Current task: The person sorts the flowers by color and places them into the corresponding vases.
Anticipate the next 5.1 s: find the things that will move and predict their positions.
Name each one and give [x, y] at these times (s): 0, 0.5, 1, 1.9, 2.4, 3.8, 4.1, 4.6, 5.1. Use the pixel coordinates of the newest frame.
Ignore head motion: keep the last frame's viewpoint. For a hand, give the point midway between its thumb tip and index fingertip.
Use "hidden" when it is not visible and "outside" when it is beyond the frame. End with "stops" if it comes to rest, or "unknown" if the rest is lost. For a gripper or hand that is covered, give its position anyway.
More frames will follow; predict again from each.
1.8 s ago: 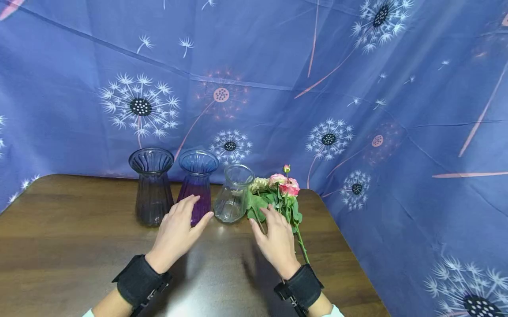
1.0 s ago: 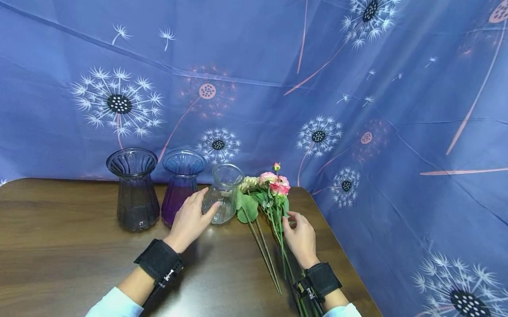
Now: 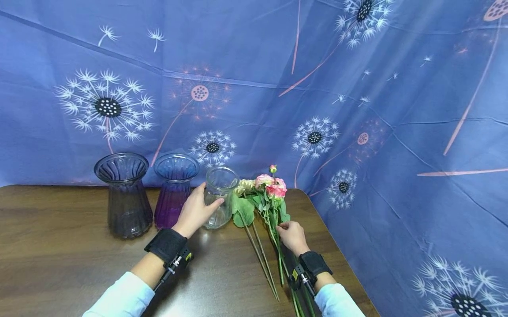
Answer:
coral pink rose: [277, 211] [276, 210] [276, 207] [286, 204] [299, 171] [262, 110] [257, 116] [251, 124] [247, 127]
right hand: [283, 228] [281, 230] [280, 226] [293, 215] [302, 186] [257, 125] [252, 129] [246, 136] [242, 139]

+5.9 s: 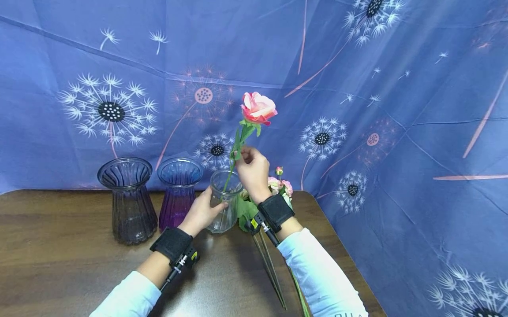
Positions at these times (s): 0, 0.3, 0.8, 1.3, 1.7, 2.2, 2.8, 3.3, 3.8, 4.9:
coral pink rose: [241, 142] [238, 145] [235, 150] [233, 154] [231, 158] [225, 162] [218, 168] [212, 172] stops
right hand: [240, 152] [238, 156] [234, 162] [231, 167] [230, 170] [228, 175] [225, 181] [223, 185] [223, 183] [254, 177]

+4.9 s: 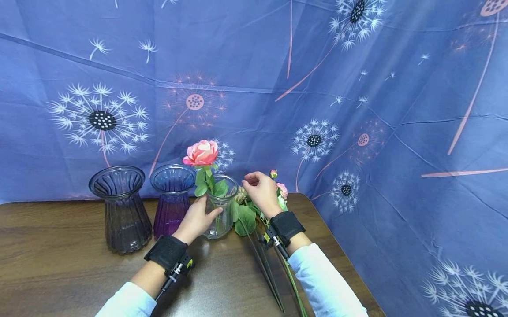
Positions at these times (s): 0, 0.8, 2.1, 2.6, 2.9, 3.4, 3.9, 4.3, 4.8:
pink peony stem with bud: [281, 194] [281, 194] [270, 217] [270, 217] [272, 215] [276, 210] [281, 197] [284, 171] [289, 134]
right hand: [248, 180] [268, 204] [279, 240] [279, 241] [279, 238] [283, 230] [285, 216] [285, 199] [284, 159]

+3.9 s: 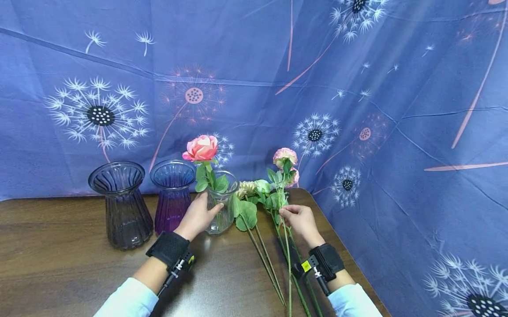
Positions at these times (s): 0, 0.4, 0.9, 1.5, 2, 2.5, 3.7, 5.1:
pink peony stem with bud: [282, 192] [285, 166] [291, 129] [283, 79] [257, 72] [249, 85] [242, 107] [229, 131]
right hand: [286, 212] [286, 195] [284, 154] [271, 107] [250, 102] [243, 115] [238, 133] [227, 155]

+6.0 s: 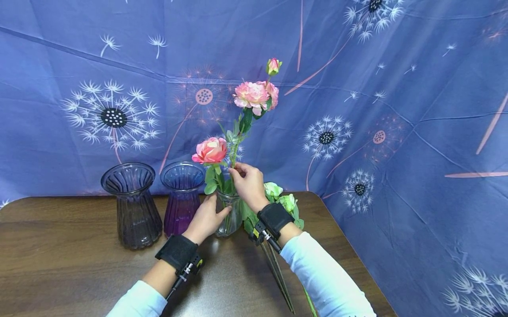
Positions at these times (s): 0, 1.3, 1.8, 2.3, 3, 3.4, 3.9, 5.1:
pale green rose: [297, 223] [297, 223] [297, 223] [297, 223] [297, 223] [297, 223] [297, 223] [300, 234]
left hand: [228, 198] [228, 198] [228, 199] [215, 204] [182, 202] [174, 196] [175, 193] [180, 194]
right hand: [234, 167] [238, 172] [258, 177] [270, 187] [287, 192] [294, 196] [302, 207] [306, 245]

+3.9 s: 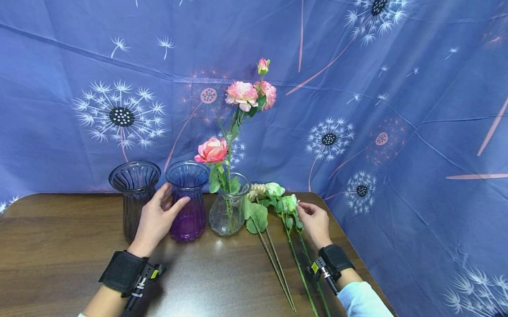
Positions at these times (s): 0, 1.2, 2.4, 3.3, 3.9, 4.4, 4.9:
pale green rose: [299, 231] [302, 231] [307, 225] [325, 186] [304, 147] [273, 92] [252, 50]
right hand: [304, 207] [308, 244] [311, 235] [322, 187] [300, 148] [267, 108] [248, 58]

